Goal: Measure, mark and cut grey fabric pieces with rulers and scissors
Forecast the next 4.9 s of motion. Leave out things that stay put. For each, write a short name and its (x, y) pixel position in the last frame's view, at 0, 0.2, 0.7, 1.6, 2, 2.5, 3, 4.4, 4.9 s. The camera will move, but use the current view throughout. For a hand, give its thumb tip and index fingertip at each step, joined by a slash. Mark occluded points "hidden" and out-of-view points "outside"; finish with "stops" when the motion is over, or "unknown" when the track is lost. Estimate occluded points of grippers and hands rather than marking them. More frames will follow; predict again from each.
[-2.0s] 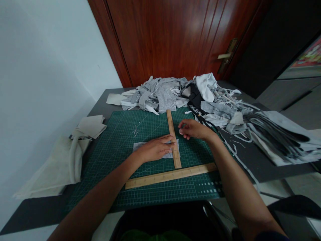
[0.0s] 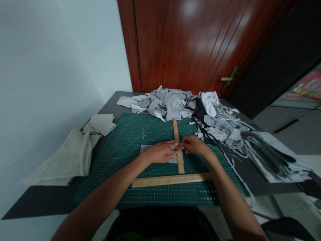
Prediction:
small pink tailor's chalk: (181, 147) (182, 148) (183, 150) (185, 166) (191, 159) (181, 147) (182, 147) hidden hidden
right hand: (182, 145)/(182, 148) (182, 145)/(182, 149) (183, 147)/(182, 152) (187, 164)/(185, 168) (189, 156)/(189, 157) (183, 146)/(179, 147) (183, 146)/(180, 147) (180, 174)/(181, 172) (181, 169)/(180, 168)

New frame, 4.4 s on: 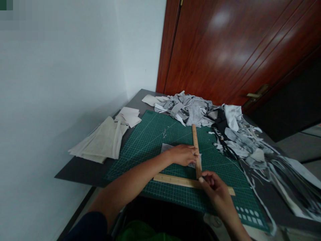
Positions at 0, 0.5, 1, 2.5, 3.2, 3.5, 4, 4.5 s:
long wooden ruler: (192, 183) (192, 183) (192, 183) (192, 185) (188, 196) (194, 196) (184, 181) (172, 195)
left hand: (196, 163)/(197, 162) (195, 164)/(197, 162) (177, 157)/(180, 139) (174, 152)/(175, 146) (178, 141)/(176, 140) (182, 137)/(179, 138) (174, 112)/(169, 120) (171, 148)/(171, 147)
right hand: (201, 177)/(201, 176) (199, 173)/(196, 172) (200, 174)/(198, 172) (199, 194)/(205, 183) (199, 201)/(206, 205) (197, 203)/(201, 211) (184, 170)/(182, 183) (175, 200)/(161, 210)

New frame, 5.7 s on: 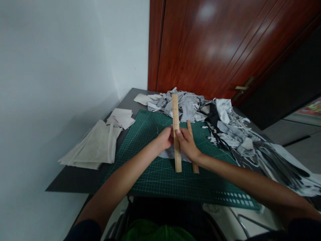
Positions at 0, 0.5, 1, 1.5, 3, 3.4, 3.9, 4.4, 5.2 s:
long wooden ruler: (177, 133) (168, 159) (163, 160) stops
left hand: (176, 123)/(175, 128) (169, 132)/(161, 134) (172, 139)/(161, 133) (173, 151)/(172, 138) (171, 157)/(170, 139) (171, 158)/(168, 137) stops
right hand: (176, 130)/(176, 136) (164, 149)/(169, 151) (167, 155)/(165, 154) (180, 151)/(179, 145) (188, 157)/(186, 153) (181, 154)/(177, 148) (173, 159)/(169, 157) (173, 160)/(169, 159) (189, 155)/(190, 146)

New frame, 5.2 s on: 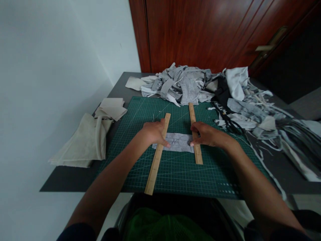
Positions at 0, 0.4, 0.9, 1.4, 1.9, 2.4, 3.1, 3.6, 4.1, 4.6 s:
left hand: (168, 148)/(166, 124) (169, 147)/(165, 124) (168, 147)/(165, 125) (169, 148)/(165, 125) (162, 134)/(165, 123) (160, 143)/(170, 130) (161, 137)/(166, 131) (161, 134)/(165, 128) (161, 131)/(164, 127) (162, 127)/(165, 124)
right hand: (190, 144)/(191, 134) (190, 143)/(190, 134) (196, 127)/(190, 128) (191, 130)/(188, 126) (169, 148)/(162, 144) (166, 143)/(164, 143) (165, 147)/(166, 146) (163, 147)/(167, 146) stops

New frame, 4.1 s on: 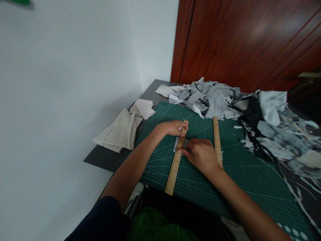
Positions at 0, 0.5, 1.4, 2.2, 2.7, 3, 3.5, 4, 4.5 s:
right hand: (181, 150)/(188, 151) (181, 151)/(188, 152) (181, 151)/(187, 152) (182, 151)/(188, 151) (182, 151)/(188, 152) (182, 150)/(188, 151) (181, 150)/(181, 142) (182, 150)/(179, 147) (181, 154)/(182, 148)

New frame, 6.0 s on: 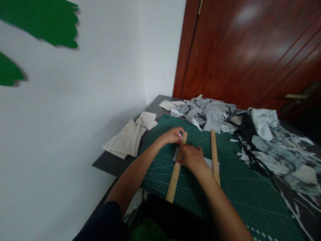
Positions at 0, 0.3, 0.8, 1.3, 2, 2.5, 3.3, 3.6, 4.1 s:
small pink tailor's chalk: (180, 134) (175, 141) (176, 144) (177, 146) (177, 147) (176, 148) (174, 150) (174, 154) (171, 161)
left hand: (180, 138)/(184, 136) (178, 142)/(177, 141) (177, 143)/(176, 141) (177, 145)/(180, 146) (176, 145)/(180, 148) (177, 146)/(180, 150) (174, 149)/(175, 155) (175, 153)/(173, 160) (172, 161)/(175, 163)

